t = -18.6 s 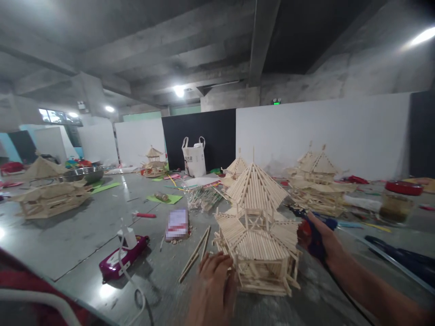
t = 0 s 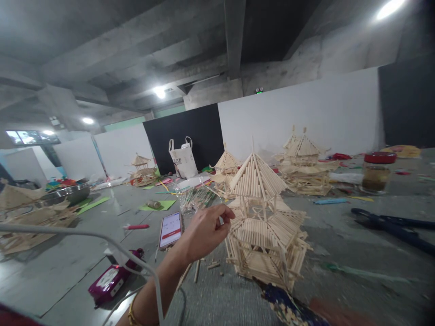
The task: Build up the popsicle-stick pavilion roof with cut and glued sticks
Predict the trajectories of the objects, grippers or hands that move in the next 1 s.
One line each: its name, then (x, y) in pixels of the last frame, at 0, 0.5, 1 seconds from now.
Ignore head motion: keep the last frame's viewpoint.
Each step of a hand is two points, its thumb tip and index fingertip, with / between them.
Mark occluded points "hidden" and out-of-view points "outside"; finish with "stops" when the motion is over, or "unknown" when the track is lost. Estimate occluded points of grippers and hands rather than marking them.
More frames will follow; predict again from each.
left hand: (226, 225)/(234, 222) (226, 228)/(233, 220) (219, 256)/(213, 247)

